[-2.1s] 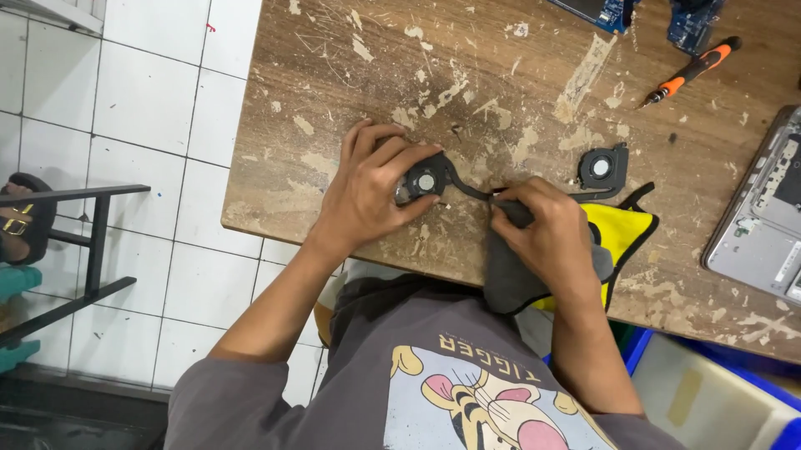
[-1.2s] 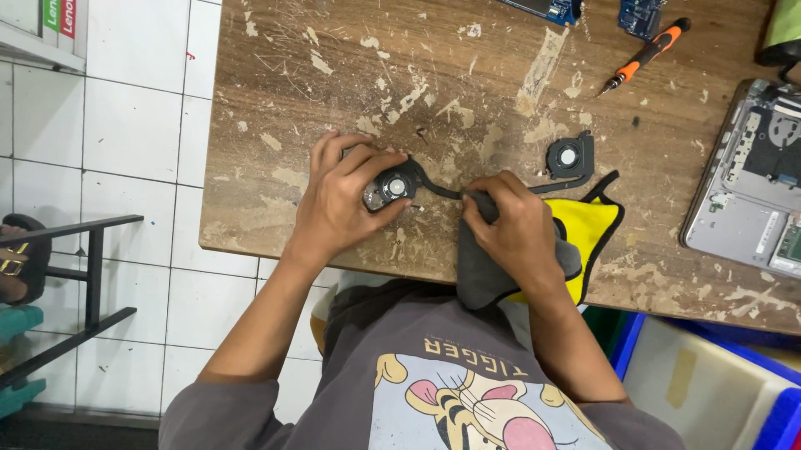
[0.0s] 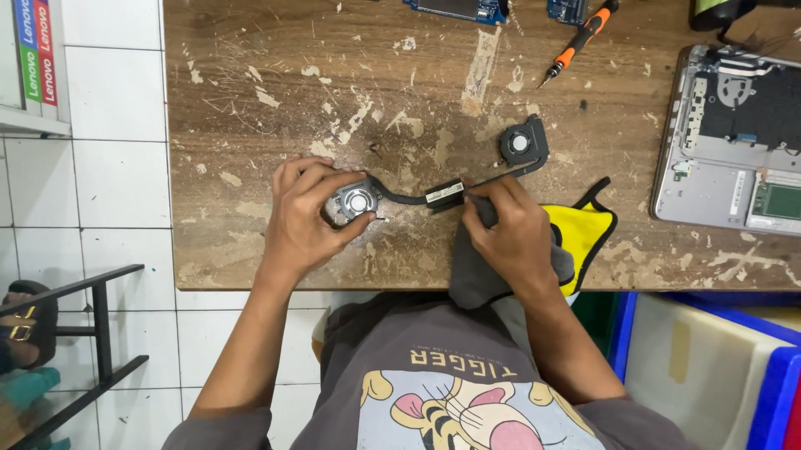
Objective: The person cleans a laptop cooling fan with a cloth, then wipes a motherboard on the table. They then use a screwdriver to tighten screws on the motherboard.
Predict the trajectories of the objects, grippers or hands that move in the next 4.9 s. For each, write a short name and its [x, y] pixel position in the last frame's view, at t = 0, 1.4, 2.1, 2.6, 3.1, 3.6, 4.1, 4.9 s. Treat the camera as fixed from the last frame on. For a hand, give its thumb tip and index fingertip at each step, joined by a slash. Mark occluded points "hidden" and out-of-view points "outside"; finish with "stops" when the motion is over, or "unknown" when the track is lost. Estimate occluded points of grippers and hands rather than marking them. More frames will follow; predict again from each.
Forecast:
black dual cooling fan with heat pipe: [444, 195] [436, 192] [443, 193] [449, 196] [465, 191] [499, 161] [605, 170] [641, 180]
grey and yellow cloth: [528, 252] [511, 244] [558, 248] [604, 265] [659, 288] [625, 280] [629, 282] [633, 286]
left hand: [367, 219]/[358, 180] [368, 217]/[358, 181] [366, 217]/[356, 181] [385, 215]/[379, 175] [395, 196]/[398, 138] [436, 153]/[423, 138] [549, 153]/[559, 130] [577, 172]/[600, 132]
right hand: [471, 200]/[473, 196] [440, 209]/[443, 199] [521, 188]/[526, 184] [647, 219]/[640, 214] [720, 247]/[700, 237] [675, 246]/[639, 245] [692, 241]/[648, 243] [680, 265]/[664, 243]

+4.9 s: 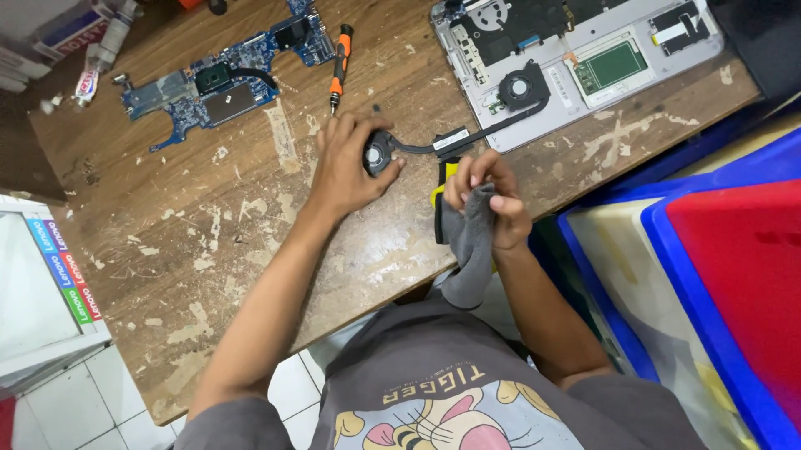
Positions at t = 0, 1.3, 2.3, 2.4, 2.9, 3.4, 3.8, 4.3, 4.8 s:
grey and yellow cloth: [468, 240] [339, 240] [361, 243] [358, 244] [357, 238] [351, 242] [363, 252] [374, 250] [370, 247]
left hand: [400, 166]/[390, 128] [329, 258]/[301, 264] [315, 251]/[336, 224] [315, 246]/[325, 219] [345, 250]/[338, 242] [344, 253]/[338, 246] [331, 237]/[331, 220] [240, 138]/[171, 67] [244, 131]/[186, 55]
right hand: [489, 201]/[475, 188] [407, 244]/[402, 233] [391, 237]/[403, 249] [385, 244]/[393, 255] [371, 278]/[360, 269] [361, 261]/[364, 232] [359, 219]/[371, 206] [354, 222]/[362, 207] [348, 220]/[359, 205]

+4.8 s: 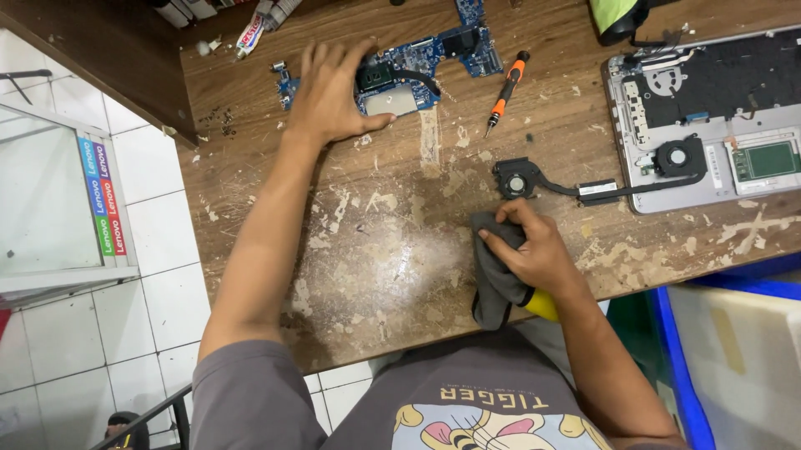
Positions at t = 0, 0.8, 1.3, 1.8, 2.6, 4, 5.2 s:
grey and yellow cloth: [501, 269] [517, 262] [500, 260] [486, 235] [469, 233] [503, 246] [496, 240]
blue laptop motherboard: [394, 72] [387, 157] [404, 175] [400, 171] [397, 168] [407, 169] [404, 168]
small black frame with curved tail: [402, 74] [399, 156] [420, 175] stops
orange and black screwdriver: [507, 90] [507, 90] [543, 103] [584, 117] stops
left hand: [395, 122]/[371, 36] [396, 208]/[360, 140] [414, 220]/[383, 156] [380, 212]/[394, 166] [377, 201]/[392, 163] [391, 193]/[390, 165] [392, 193]/[389, 166]
right hand: [483, 236]/[500, 225] [494, 221]/[489, 206] [461, 211]/[457, 195] [418, 210]/[415, 196] [404, 209]/[401, 195] [446, 197]/[446, 195] [421, 208]/[409, 186]

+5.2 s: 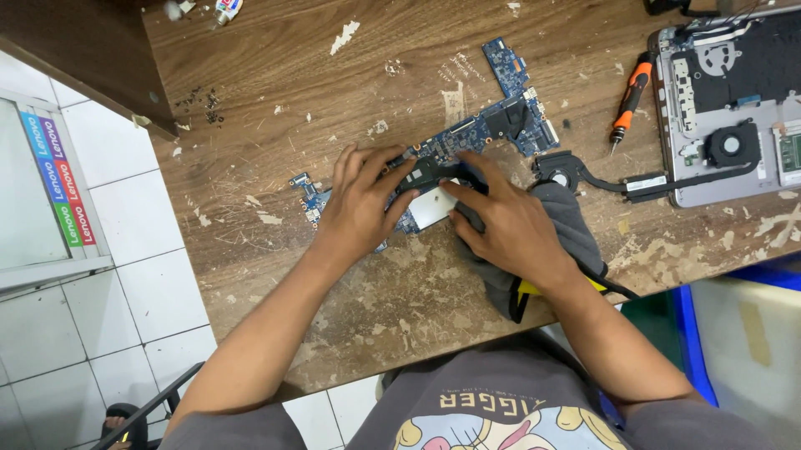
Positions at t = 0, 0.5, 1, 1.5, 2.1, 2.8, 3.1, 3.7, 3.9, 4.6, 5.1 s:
blue laptop motherboard: [433, 165] [431, 166] [429, 161] [440, 181] [418, 167] stops
small black frame with curved tail: [444, 170] [435, 178] [458, 173] [635, 201] [658, 180] [665, 173] [678, 182] [683, 167] [696, 167] [686, 174] [664, 186]
left hand: [418, 192]/[414, 161] [417, 191]/[412, 157] [422, 193]/[416, 147] [446, 204]/[448, 173] [742, 348]/[751, 342] unknown
right hand: [456, 213]/[440, 187] [451, 218]/[442, 194] [501, 189]/[495, 185] [666, 211]/[677, 208] [692, 192]/[699, 193] [683, 193]/[698, 186] [700, 192]/[718, 180] [712, 180]/[725, 175] [721, 181]/[718, 176] [715, 167]/[709, 180] [675, 182]/[679, 163]

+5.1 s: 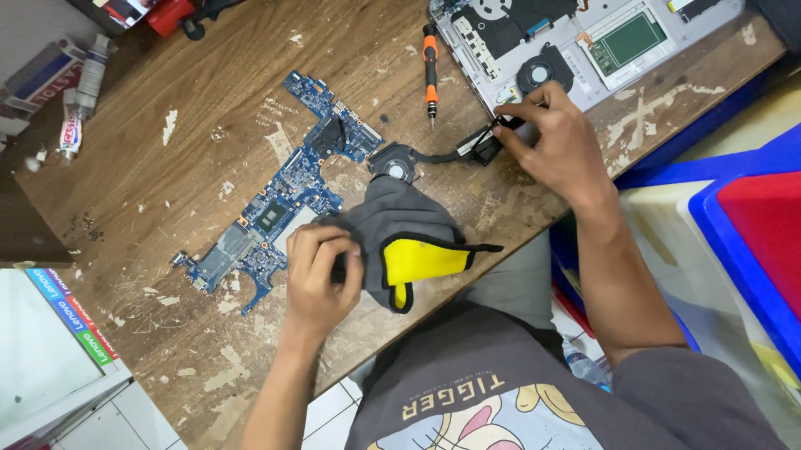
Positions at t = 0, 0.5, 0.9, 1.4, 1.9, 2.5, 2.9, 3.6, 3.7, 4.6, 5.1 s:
black dual cooling fan with heat pipe: [477, 145] [477, 145] [473, 153] [519, 110] [538, 76] [540, 69] [553, 69] stops
grey and yellow cloth: [400, 241] [400, 241] [400, 241] [400, 241] [400, 241] [400, 241] [400, 241] [399, 238] [397, 235] [341, 169] [343, 160]
blue laptop motherboard: [280, 205] [280, 205] [280, 205] [280, 205] [280, 205] [280, 205] [280, 205] [305, 190] [303, 188] [305, 205] [306, 209]
small black frame with curved tail: [491, 138] [483, 149] [480, 158] [527, 118] [541, 82] [538, 74] [557, 61] stops
left hand: [354, 249]/[352, 248] [330, 263]/[334, 270] [315, 262]/[321, 272] [311, 260]/[321, 273] [311, 262]/[316, 268] [309, 260]/[314, 266] [311, 261]/[315, 268] [238, 195]/[235, 192] [241, 199]/[238, 196] [261, 208]/[259, 207] [256, 208]/[253, 206]
right hand: [491, 132]/[498, 110] [487, 174]/[469, 142] [471, 169]/[460, 153] [516, 131]/[512, 111] [524, 96]/[528, 64] [512, 94]/[524, 61] [465, 136]/[462, 120] [330, 261]/[308, 226] [329, 253]/[311, 229] [284, 214]/[278, 200] [293, 208]/[287, 202]

